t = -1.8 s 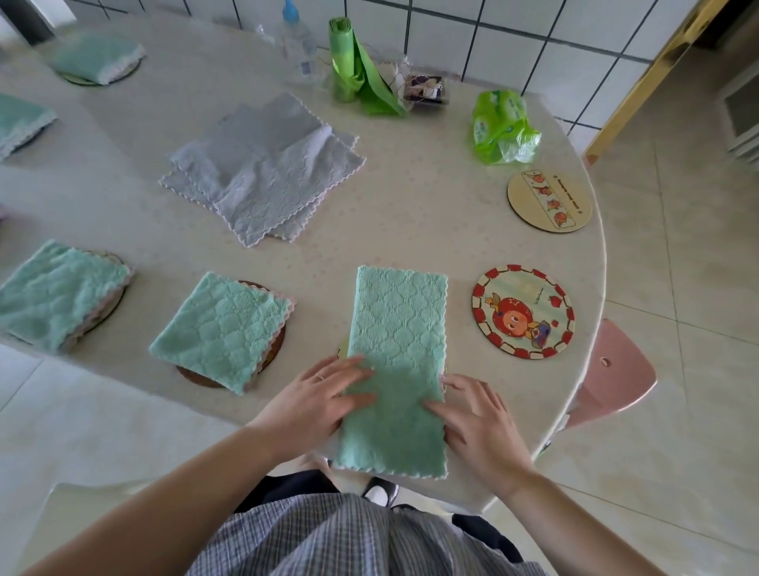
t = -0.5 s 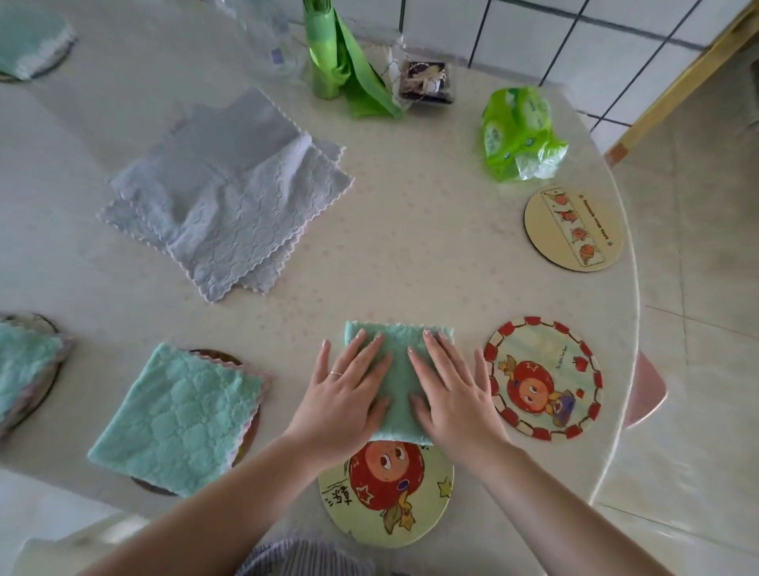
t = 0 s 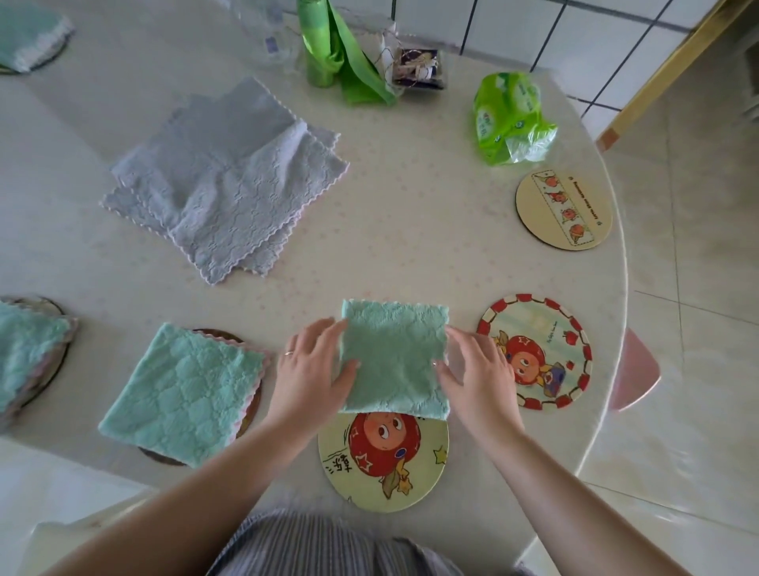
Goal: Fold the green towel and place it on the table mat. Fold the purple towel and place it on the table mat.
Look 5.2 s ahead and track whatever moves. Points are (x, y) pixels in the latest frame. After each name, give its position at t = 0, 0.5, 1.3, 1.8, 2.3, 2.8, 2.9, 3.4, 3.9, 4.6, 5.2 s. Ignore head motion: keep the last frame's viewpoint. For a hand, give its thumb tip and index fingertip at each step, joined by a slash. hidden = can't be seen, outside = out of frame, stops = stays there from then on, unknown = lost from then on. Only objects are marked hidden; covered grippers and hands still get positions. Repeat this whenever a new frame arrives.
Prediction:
green quilted towel: (395, 359) (399, 375) (386, 441) (388, 446) (385, 422) stops
purple and gray towel: (229, 178) (229, 178) (229, 178) (229, 178) (229, 178) (218, 168) (217, 165) (219, 154) (233, 62) (426, 57) (416, 296)
left hand: (357, 356)/(345, 313) (350, 371)/(367, 348) (332, 441)/(347, 409) (367, 474)/(373, 403) (182, 294)/(197, 290) (179, 248)/(192, 231) (184, 244)/(192, 231) (149, 156)/(159, 156) outside outside (311, 303)/(315, 313)
right hand: (435, 356)/(449, 317) (430, 398)/(433, 358) (420, 477)/(429, 431) (390, 494)/(414, 415) (255, 324)/(260, 309) (206, 264)/(214, 257) (210, 259)/(217, 257) (232, 161)/(237, 161) outside outside (533, 319)/(533, 329)

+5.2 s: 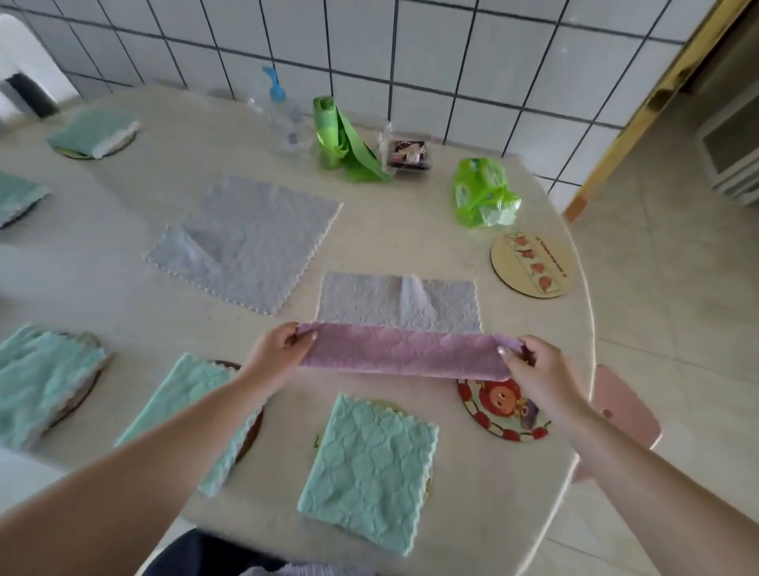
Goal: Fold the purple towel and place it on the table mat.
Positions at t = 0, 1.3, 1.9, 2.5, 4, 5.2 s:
purple and gray towel: (403, 333) (401, 302) (402, 304) (399, 302) (388, 304) (402, 311)
left hand: (312, 336)/(315, 344) (321, 325)/(311, 301) (392, 313)/(398, 291) (405, 346)/(408, 341) (346, 322)/(360, 318) (367, 311)/(377, 288)
right hand: (501, 350)/(501, 359) (476, 338)/(486, 311) (423, 311)/(421, 282) (412, 281)/(406, 274) (433, 330)/(414, 318) (421, 348)/(430, 307)

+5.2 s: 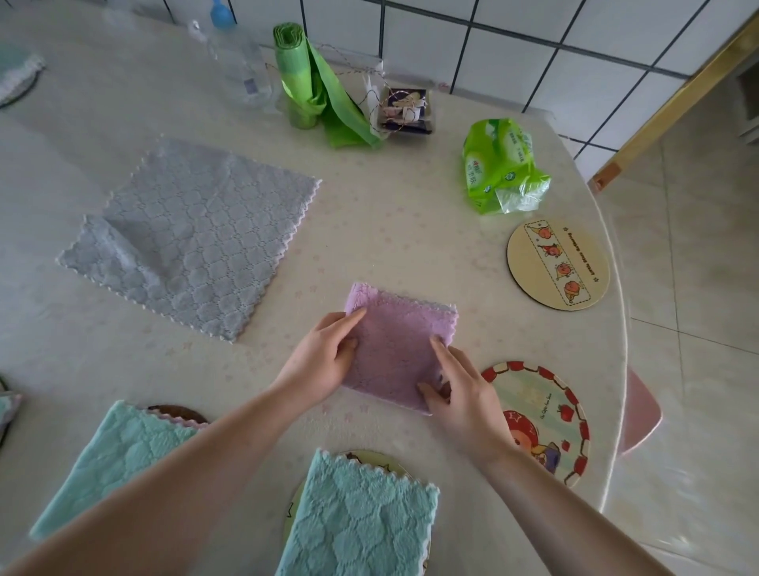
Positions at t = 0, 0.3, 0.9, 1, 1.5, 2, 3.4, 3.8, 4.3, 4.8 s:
purple and gray towel: (396, 348) (394, 348) (392, 345) (393, 347) (389, 343) (464, 390) (511, 409) (542, 411) stops
purple and gray towel: (196, 235) (196, 235) (196, 235) (196, 235) (196, 235) (196, 235) (196, 235) (196, 235) (187, 231) (180, 214)
left hand: (351, 337)/(364, 304) (360, 328)/(362, 294) (378, 348)/(376, 305) (376, 351)/(373, 301) (348, 342)/(354, 317) (431, 402)/(455, 373) (457, 403)/(462, 395) (207, 361)/(223, 354) (70, 296)/(89, 276) (56, 238)/(70, 238)
right hand: (419, 386)/(431, 333) (427, 356)/(435, 317) (390, 356)/(409, 309) (392, 357)/(412, 306) (423, 368)/(437, 328) (521, 415)/(527, 394) (526, 428)/(517, 407) (292, 386)/(287, 371) (210, 340)/(211, 312) (220, 285)/(223, 286)

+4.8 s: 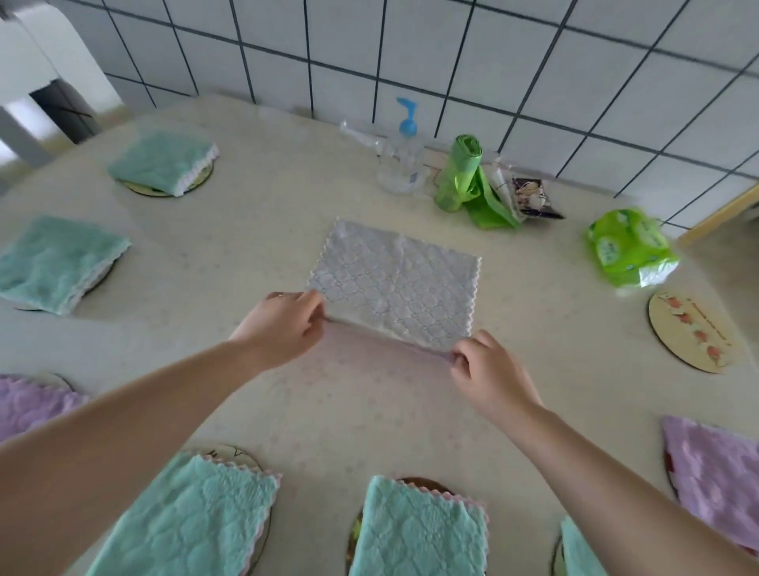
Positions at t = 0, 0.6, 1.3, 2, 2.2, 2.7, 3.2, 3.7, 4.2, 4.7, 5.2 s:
purple and gray towel: (396, 291) (445, 157) (416, 377) (415, 364) (414, 362) (414, 356) (413, 358) (411, 357) (403, 349) (404, 351) (408, 344)
left hand: (316, 317)/(318, 316) (352, 44)/(359, 32) (328, 386)/(337, 395) (341, 315)/(343, 319) (341, 308)/(340, 317) (407, 355)/(402, 321) (416, 402)/(420, 391) (387, 384)/(391, 383) (348, 361)/(365, 357) (357, 362)/(363, 365) (356, 353)/(362, 327)
right hand: (459, 357)/(452, 358) (630, 80)/(609, 66) (516, 410)/(523, 414) (494, 330)/(500, 339) (491, 325)/(497, 335) (416, 361)/(424, 326) (430, 321)/(423, 315) (436, 314)/(427, 314) (448, 369)/(445, 362) (449, 372)/(446, 368) (450, 371)/(451, 374)

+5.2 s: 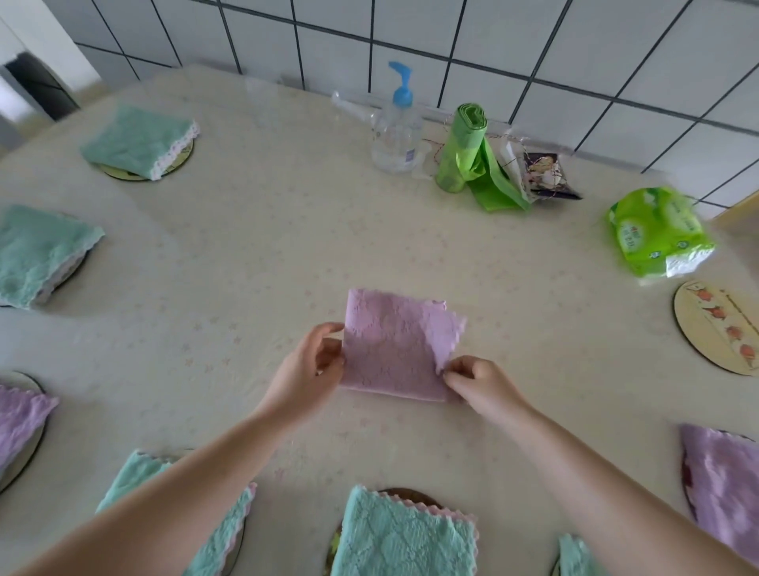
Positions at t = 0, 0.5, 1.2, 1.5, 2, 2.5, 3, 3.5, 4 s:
purple and gray towel: (398, 344) (396, 339) (395, 342) (397, 354) (468, 412) (739, 443) outside (736, 323) (742, 326)
left hand: (338, 357)/(345, 327) (357, 343)/(359, 316) (376, 350)/(360, 300) (355, 362)/(359, 336) (413, 421)/(436, 385) (665, 442)/(704, 405) (719, 358)/(725, 317) (693, 324)/(697, 292) (739, 343)/(707, 296)
right hand: (442, 374)/(442, 380) (438, 360)/(430, 329) (412, 348)/(431, 306) (430, 360)/(442, 338) (510, 415)/(511, 415) outside outside outside/(755, 311) (749, 342)/(750, 306)

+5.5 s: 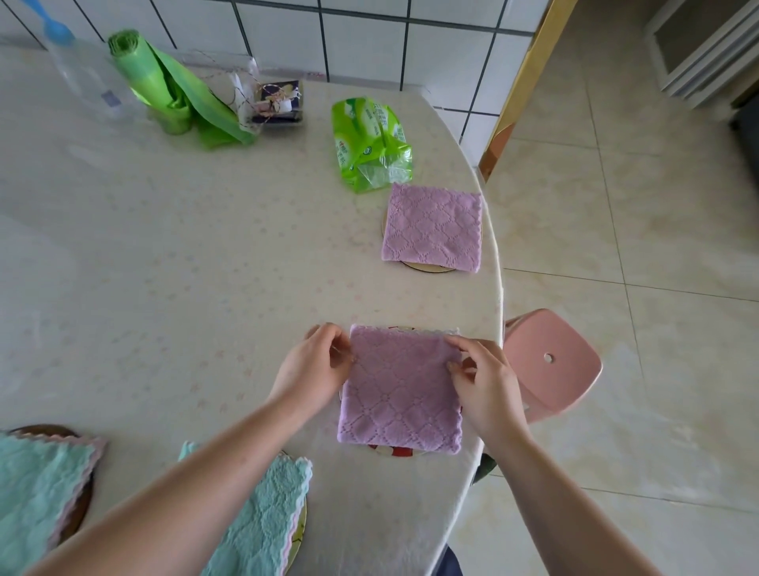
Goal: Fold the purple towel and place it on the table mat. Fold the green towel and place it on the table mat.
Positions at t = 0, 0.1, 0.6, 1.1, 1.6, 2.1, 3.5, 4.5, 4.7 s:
left hand: (350, 355)/(349, 349) (353, 363)/(359, 342) (380, 414)/(384, 343) (150, 495)/(156, 476) (175, 526)/(170, 487) (171, 519)/(177, 520) outside outside outside/(12, 465)
right hand: (455, 367)/(444, 339) (448, 363)/(445, 338) (408, 402)/(428, 342) (287, 541)/(299, 500) (269, 538)/(278, 491) (280, 529)/(279, 488) (41, 508)/(68, 458) (7, 514)/(43, 463) outside/(47, 466)

